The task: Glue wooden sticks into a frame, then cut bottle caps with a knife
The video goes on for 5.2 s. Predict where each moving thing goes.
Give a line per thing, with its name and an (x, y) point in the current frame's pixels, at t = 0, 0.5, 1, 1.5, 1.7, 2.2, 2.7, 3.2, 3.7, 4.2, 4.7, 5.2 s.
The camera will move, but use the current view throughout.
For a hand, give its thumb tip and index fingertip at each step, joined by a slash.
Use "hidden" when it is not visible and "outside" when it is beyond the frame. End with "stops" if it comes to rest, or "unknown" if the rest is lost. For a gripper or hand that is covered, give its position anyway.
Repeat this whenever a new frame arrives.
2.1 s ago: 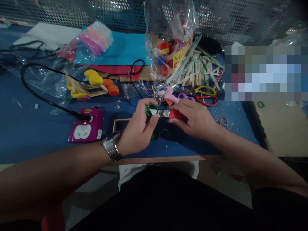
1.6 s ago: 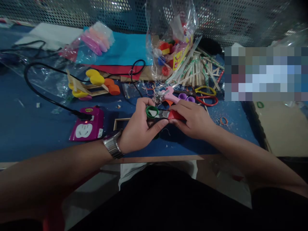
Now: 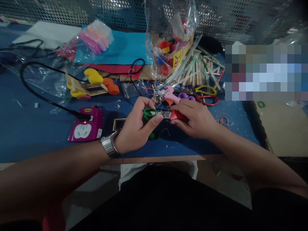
green bottle cap: (150, 115) (152, 116) (149, 114) (153, 112) (155, 113) (157, 116) (154, 116) (151, 116) stops
left hand: (162, 114)/(154, 110) (165, 117)/(157, 110) (158, 110)/(154, 110) (154, 109)/(160, 110) (155, 109)/(161, 112) (159, 112)/(163, 116) (162, 118)/(166, 112) (161, 117)/(167, 103) (155, 119)/(165, 101) (153, 120)/(164, 100) stops

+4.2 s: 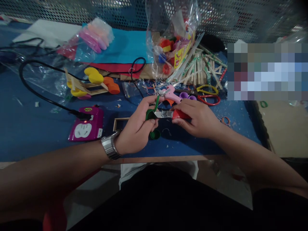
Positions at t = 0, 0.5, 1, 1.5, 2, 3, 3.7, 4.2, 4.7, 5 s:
green bottle cap: (151, 116) (150, 115) (151, 115) (151, 114) (150, 113) (154, 113) (155, 116) (157, 118) stops
left hand: (153, 120)/(165, 99) (154, 121)/(164, 99) (154, 120)/(164, 98) (154, 119)/(164, 97) (154, 117)/(164, 95) (155, 112)/(166, 93) (160, 116)/(170, 97) (166, 122)/(170, 98) stops
right hand: (171, 122)/(171, 110) (171, 122)/(171, 111) (172, 122)/(170, 111) (173, 118)/(170, 112) (174, 113)/(173, 109) (177, 117)/(171, 108) (176, 119)/(171, 109) stops

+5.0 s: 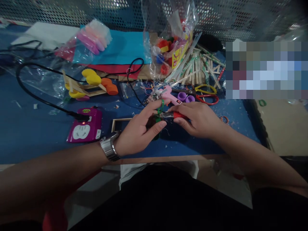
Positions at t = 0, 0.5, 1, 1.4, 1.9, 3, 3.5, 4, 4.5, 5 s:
red utility knife: (176, 115) (178, 113) (175, 115) (177, 110) (181, 107) (183, 103) (183, 103) (183, 103) (183, 109) (181, 110)
green bottle cap: (156, 119) (155, 117) (161, 124) (156, 121) (162, 126) (163, 122) stops
green bottle cap: (155, 137) (155, 137) (155, 137) (155, 137) (155, 137) (155, 137) (157, 139) (160, 138) (157, 109) (155, 107)
left hand: (166, 124)/(168, 100) (164, 123)/(168, 98) (168, 131)/(170, 102) (167, 129)/(163, 88) (171, 135)/(172, 101) (166, 129)/(166, 120) (169, 147)/(162, 139) (170, 145)/(171, 139) (160, 112)/(156, 102) (159, 109)/(149, 103)
right hand: (173, 120)/(169, 110) (174, 119)/(170, 109) (172, 118)/(169, 111) (175, 114)/(171, 105) (176, 112)/(172, 104) (178, 106)/(177, 102) (178, 106)/(177, 103) (178, 107)/(176, 103) (179, 115)/(173, 105) (177, 115)/(173, 106)

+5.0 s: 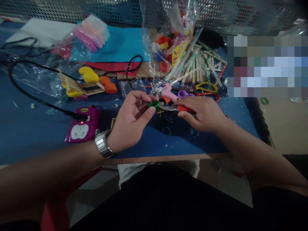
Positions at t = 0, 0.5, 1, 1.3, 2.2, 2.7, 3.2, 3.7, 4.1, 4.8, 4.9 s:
red utility knife: (181, 109) (182, 107) (185, 102) (182, 106) (181, 108) (180, 109) (181, 109) (179, 111) stops
green bottle cap: (154, 106) (154, 105) (154, 103) (153, 100) (153, 102) (154, 104) (149, 106) (147, 108) (149, 112) stops
left hand: (159, 108)/(148, 102) (159, 111)/(148, 103) (157, 110)/(143, 96) (156, 105)/(146, 97) (158, 107)/(158, 93) (162, 109)/(157, 99) (160, 107)/(157, 98) (155, 102)/(158, 107) (161, 108)/(159, 112) (161, 111)/(158, 113) (161, 111)/(159, 114)
right hand: (177, 114)/(173, 104) (177, 113)/(173, 104) (180, 106)/(177, 102) (177, 112)/(174, 104) (176, 114)/(173, 106) (176, 115)/(173, 107) (176, 114)/(173, 107) (175, 115)/(172, 109) (174, 119)/(171, 111) stops

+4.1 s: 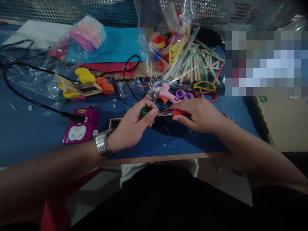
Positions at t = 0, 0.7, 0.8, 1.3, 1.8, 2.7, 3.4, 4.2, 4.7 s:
left hand: (158, 108)/(157, 112) (158, 111)/(156, 113) (158, 111)/(156, 114) (158, 112)/(157, 115) (157, 112)/(156, 114) (157, 113)/(154, 113) (158, 112)/(153, 118) (157, 114)/(155, 122) (158, 114)/(155, 121)

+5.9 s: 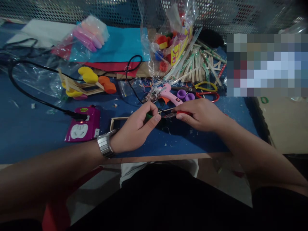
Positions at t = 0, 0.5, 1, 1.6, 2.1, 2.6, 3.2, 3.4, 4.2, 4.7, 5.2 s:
green bottle cap: (150, 117) (150, 118) (149, 117) (150, 118) (150, 118) (150, 116) (151, 118) (151, 118) (153, 122) (154, 123) (155, 124)
left hand: (161, 114)/(155, 120) (160, 118)/(155, 119) (156, 121)/(154, 121) (156, 120)/(155, 121) (156, 120)/(154, 120) (157, 115)/(154, 118) (152, 119)/(154, 118) (152, 120)/(154, 119) (158, 123)/(159, 123) (163, 124)/(157, 125) (163, 124)/(157, 126)
right hand: (175, 117)/(172, 114) (175, 118)/(173, 115) (175, 118)/(173, 116) (176, 119)/(173, 116) (175, 119)/(174, 116) (176, 119)/(172, 116) (176, 118)/(173, 116) (176, 118)/(172, 116) (174, 123)/(174, 119) stops

